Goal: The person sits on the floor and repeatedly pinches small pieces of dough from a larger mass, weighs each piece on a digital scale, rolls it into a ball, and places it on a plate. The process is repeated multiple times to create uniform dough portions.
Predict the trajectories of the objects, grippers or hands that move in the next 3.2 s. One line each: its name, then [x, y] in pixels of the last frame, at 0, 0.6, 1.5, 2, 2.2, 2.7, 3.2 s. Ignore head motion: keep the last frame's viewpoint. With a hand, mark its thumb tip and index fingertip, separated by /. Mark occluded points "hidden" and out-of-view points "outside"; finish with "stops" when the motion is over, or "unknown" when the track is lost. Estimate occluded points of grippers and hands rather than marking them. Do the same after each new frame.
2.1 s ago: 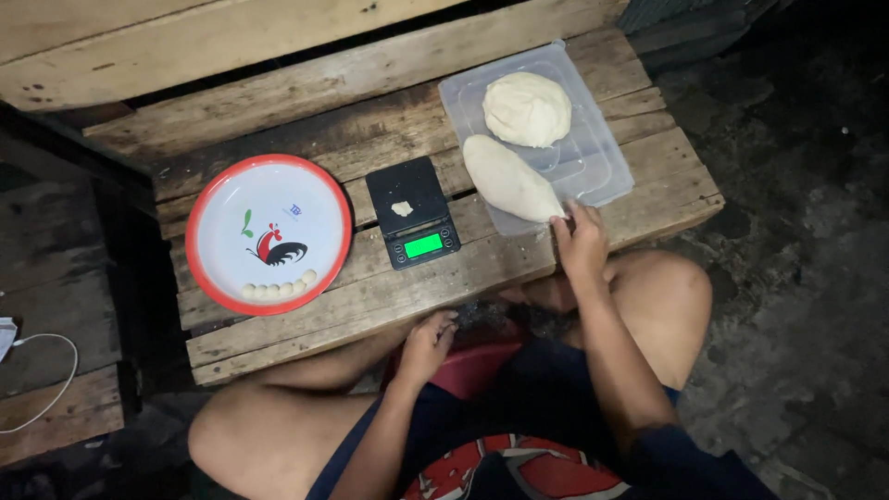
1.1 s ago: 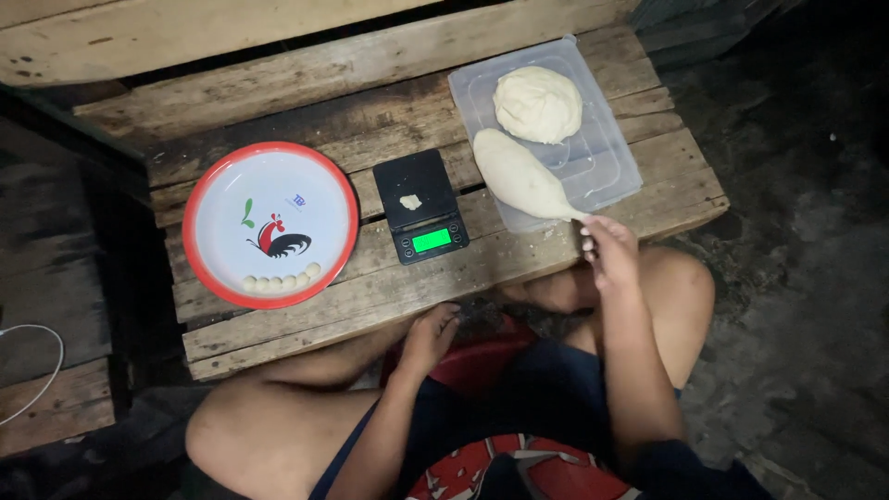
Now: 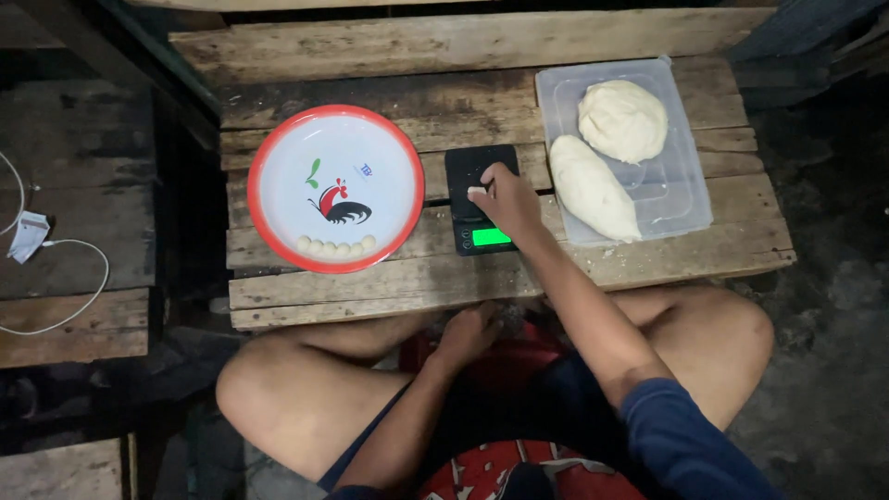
right hand: [476, 194]/[484, 183] [619, 235]/[619, 226] [630, 241]/[649, 223] [626, 236]/[641, 225] [629, 233]/[640, 228] [643, 238]/[646, 238] [511, 215]/[525, 199]

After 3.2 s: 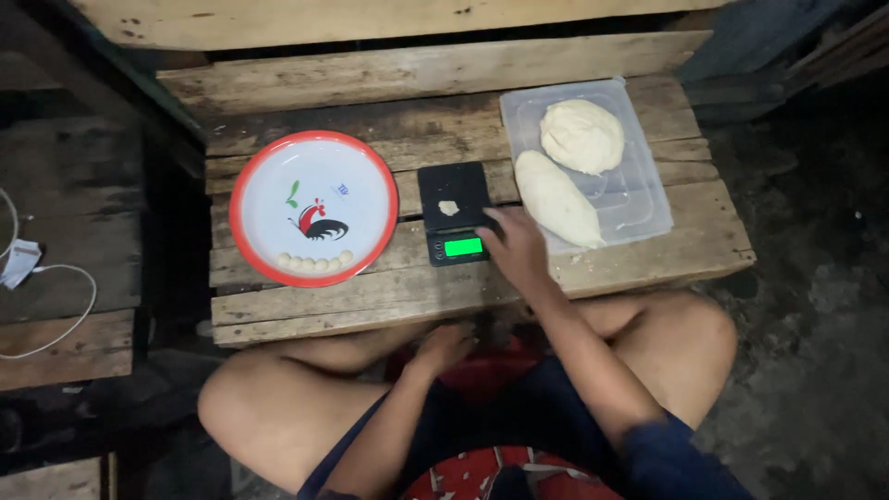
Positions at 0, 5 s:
left hand: [475, 338]/[474, 336] [516, 326]/[497, 324]
right hand: [478, 228]/[489, 212] [468, 341]/[484, 306]

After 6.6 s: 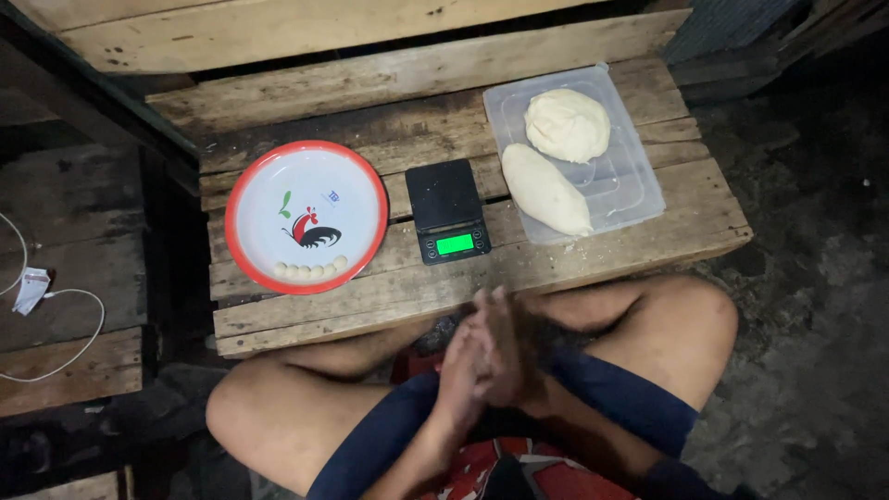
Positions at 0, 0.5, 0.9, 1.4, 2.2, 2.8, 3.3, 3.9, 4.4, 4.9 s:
small dough piece: hidden hidden [354, 283] [353, 250] [353, 255] stops
left hand: [482, 361]/[490, 330] [463, 338]/[462, 327] [368, 275]/[363, 271] [354, 260]/[353, 252] [356, 259]/[359, 245] [490, 339]/[494, 340] [519, 327]/[522, 325] [560, 297]/[565, 260] [562, 300]/[567, 257] [561, 299]/[558, 266]
right hand: [487, 384]/[490, 297] [505, 332]/[519, 276] [500, 305]/[515, 265] [494, 303]/[507, 267] [495, 301]/[507, 267] [522, 250]/[527, 231] [564, 231]/[588, 202] [555, 206]/[559, 198] [570, 221]/[571, 208] [549, 226]/[550, 207]

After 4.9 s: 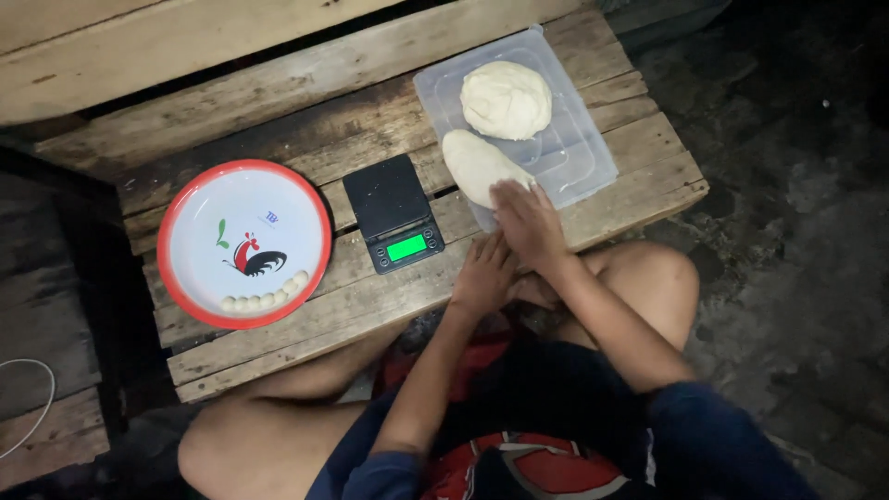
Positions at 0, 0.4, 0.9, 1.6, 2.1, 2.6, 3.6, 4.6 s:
small dough piece: hidden hidden hidden hidden [547, 203] [555, 201] [472, 263] hidden
left hand: [525, 282]/[517, 248] [522, 277]/[522, 240] [519, 275]/[520, 241] [518, 275]/[521, 241] [519, 274]/[520, 239] [520, 273]/[521, 239] [468, 252]/[483, 245] [386, 197]/[378, 204]
right hand: [498, 211]/[495, 190] [520, 221]/[520, 194] [549, 208]/[549, 197] [532, 206]/[551, 175] [540, 207]/[543, 198] [547, 202]/[545, 202] [478, 293]/[499, 225] [511, 249]/[537, 212]

